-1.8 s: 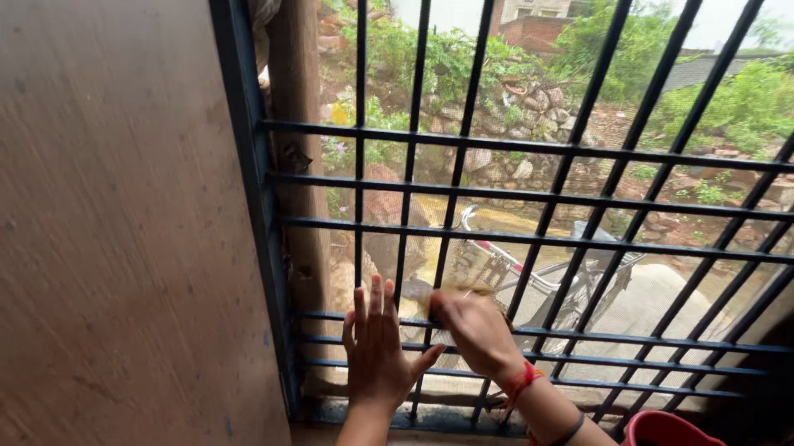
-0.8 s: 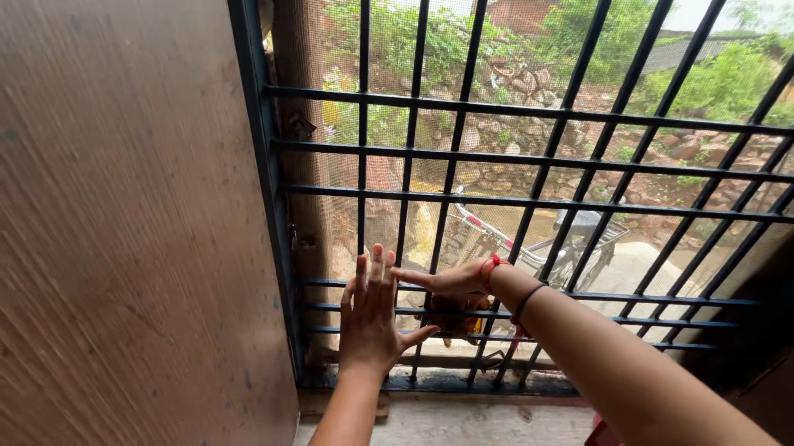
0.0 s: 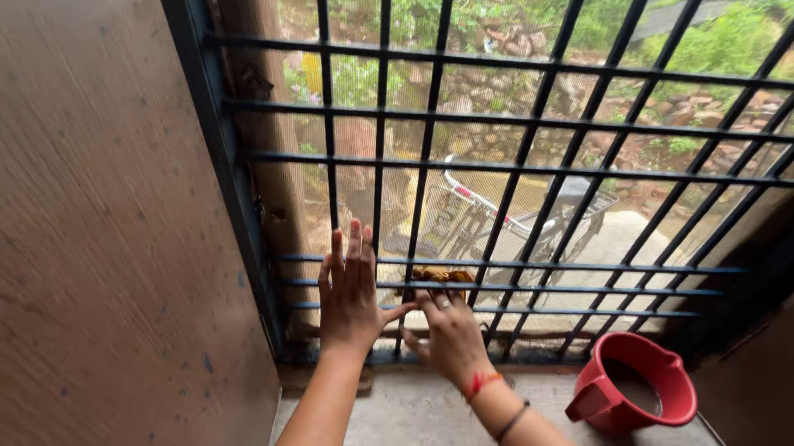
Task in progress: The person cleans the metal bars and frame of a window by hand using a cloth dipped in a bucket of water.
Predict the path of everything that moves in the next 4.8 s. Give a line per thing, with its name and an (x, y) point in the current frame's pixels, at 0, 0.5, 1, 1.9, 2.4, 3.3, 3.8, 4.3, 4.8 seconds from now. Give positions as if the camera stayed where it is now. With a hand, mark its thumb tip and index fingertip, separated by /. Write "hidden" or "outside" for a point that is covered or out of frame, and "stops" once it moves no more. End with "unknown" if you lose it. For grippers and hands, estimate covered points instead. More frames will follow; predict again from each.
yellow-brown cleaning cloth: (439, 282) (424, 318) (430, 307) (444, 314) (425, 303) (432, 302) (432, 303) (424, 304) (418, 293)
left hand: (419, 306)/(363, 229) (408, 315)/(365, 230) (399, 311)/(360, 231) (402, 314)/(363, 233) (402, 312)/(364, 235) (399, 312)/(366, 237) (410, 316)/(370, 237) (407, 324)/(397, 291) (417, 306)/(407, 277)
right hand: (406, 328)/(422, 290) (418, 332)/(420, 317) (406, 332)/(433, 310) (440, 309)/(442, 305) (423, 314)/(426, 306) (403, 333)/(415, 291) (415, 334)/(420, 291) (422, 328)/(417, 288) (435, 320)/(422, 288)

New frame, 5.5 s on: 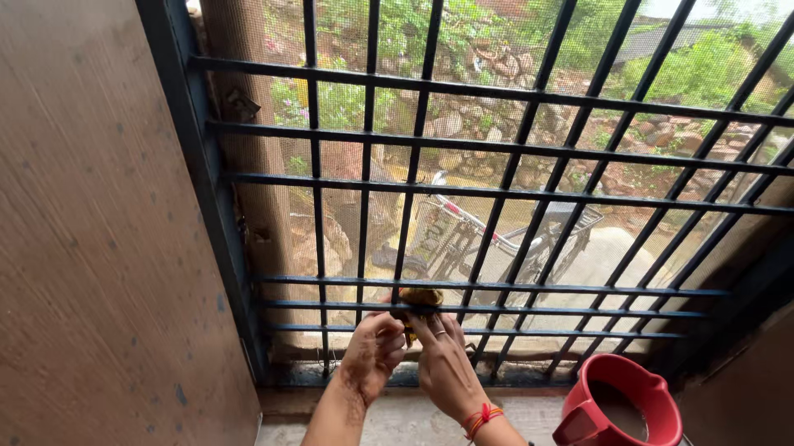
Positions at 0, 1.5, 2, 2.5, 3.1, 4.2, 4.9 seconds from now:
yellow-brown cleaning cloth: (418, 306) (417, 255) (400, 250) (393, 243) (387, 233) (415, 233) (398, 260)
left hand: (398, 322)/(403, 291) (385, 321)/(386, 320) (329, 232)/(274, 189) (327, 244)/(282, 196) (321, 247)/(280, 197) stops
right hand: (428, 354)/(409, 308) (422, 224)/(422, 202) (404, 250)/(411, 216) (405, 241)/(409, 210) (402, 234)/(399, 223) (425, 253)/(412, 233) (423, 265)/(410, 251)

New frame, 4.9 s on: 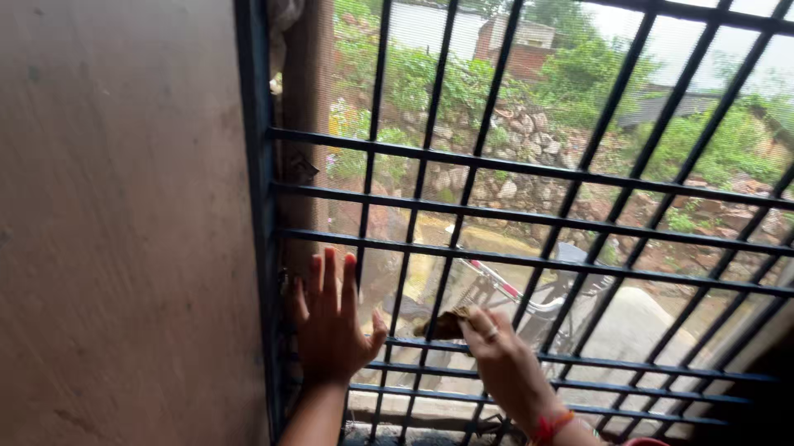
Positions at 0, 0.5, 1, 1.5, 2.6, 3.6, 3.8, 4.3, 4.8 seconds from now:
yellow-brown cleaning cloth: (449, 325) (464, 327) (643, 316) (639, 311) (606, 319) (606, 327) (612, 337) (587, 324) (565, 347)
left hand: (377, 312)/(349, 257) (375, 307)/(350, 254) (460, 340)/(430, 279) (545, 355)/(542, 280) (542, 347)/(576, 279) (544, 345)/(579, 280) stops
right hand: (474, 331)/(463, 316) (499, 344)/(480, 327) (643, 327)/(670, 307) (624, 308)/(653, 286) (604, 294)/(602, 274) (609, 307)/(590, 287) (616, 334)/(605, 318) (593, 319)/(606, 288) (580, 316)/(595, 274)

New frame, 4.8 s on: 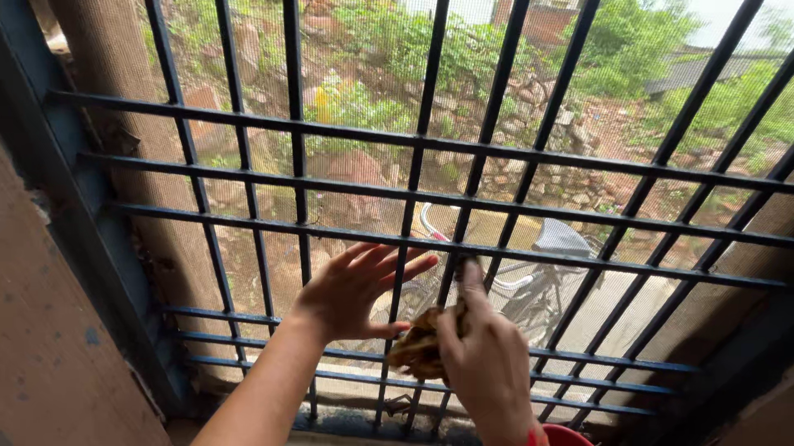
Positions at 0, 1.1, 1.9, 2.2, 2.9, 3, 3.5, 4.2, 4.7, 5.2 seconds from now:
yellow-brown cleaning cloth: (428, 341) (429, 367) (427, 370) (442, 344) (397, 332) (400, 320) (462, 363) (504, 309) (502, 298) (528, 263)
left hand: (412, 332)/(438, 264) (412, 323)/(437, 259) (412, 322)/(434, 258) (411, 325)/(429, 258) (408, 331)/(404, 238) (408, 334)/(406, 238) (412, 333)/(426, 261) (410, 327)/(438, 252) stops
right hand: (447, 307)/(475, 260) (439, 337)/(457, 284) (441, 343)/(459, 291) (450, 340)/(470, 298) (407, 325)/(412, 286) (398, 314)/(417, 273) (478, 345)/(486, 318) (515, 309)/(507, 277) (505, 299)/(499, 266) (508, 285)/(510, 255)

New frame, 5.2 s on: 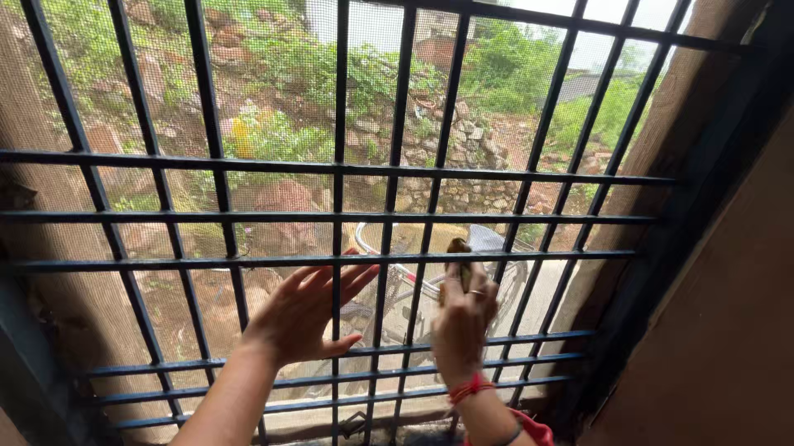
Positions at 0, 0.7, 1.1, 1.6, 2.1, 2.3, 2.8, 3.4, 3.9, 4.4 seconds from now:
yellow-brown cleaning cloth: (458, 265) (435, 292) (433, 320) (514, 327) (483, 340) (492, 348) (518, 341) (514, 331) (571, 343) (561, 345)
left hand: (364, 340)/(379, 267) (363, 333)/(379, 266) (364, 334)/(382, 265) (349, 334)/(341, 252) (420, 332)/(449, 292) (440, 296)/(478, 269) (472, 311)/(478, 266) (464, 313)/(470, 268) (466, 319)/(472, 269) (457, 317)/(471, 276)
right hand: (444, 288)/(442, 260) (449, 315)/(440, 294) (445, 328)/(431, 321) (530, 330)/(528, 292) (499, 324)/(495, 290) (505, 344)/(500, 308) (534, 320)/(531, 288) (539, 309)/(530, 281) (600, 324)/(600, 295) (580, 318)/(579, 294)

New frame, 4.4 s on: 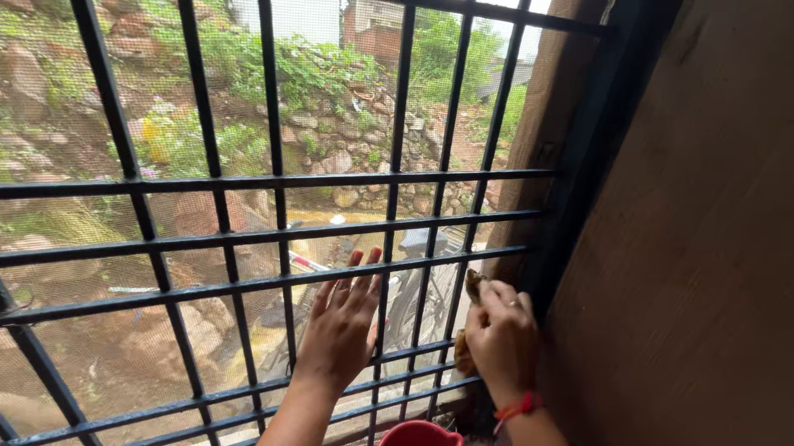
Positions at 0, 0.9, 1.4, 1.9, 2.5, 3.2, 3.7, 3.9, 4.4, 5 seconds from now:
yellow-brown cleaning cloth: (468, 332) (478, 293) (462, 306) (462, 308) (487, 310) (494, 311) (426, 277) (382, 269) (340, 248) (373, 79)
left hand: (369, 316)/(380, 273) (373, 318)/(378, 266) (373, 320)/(379, 269) (371, 319)/(378, 274) (376, 312)/(377, 265) (373, 314)/(377, 263) (371, 320)/(364, 274) (357, 303)/(332, 237) (334, 232)/(332, 198) (343, 77)/(342, 56)
right hand: (484, 304)/(483, 281) (482, 290)/(481, 259) (476, 308)/(468, 277) (473, 281)/(477, 265) (513, 235)/(518, 231) (495, 244)/(492, 235) (432, 239)/(423, 209) (388, 211)/(397, 172) (343, 229)/(333, 183) (427, 75)/outside

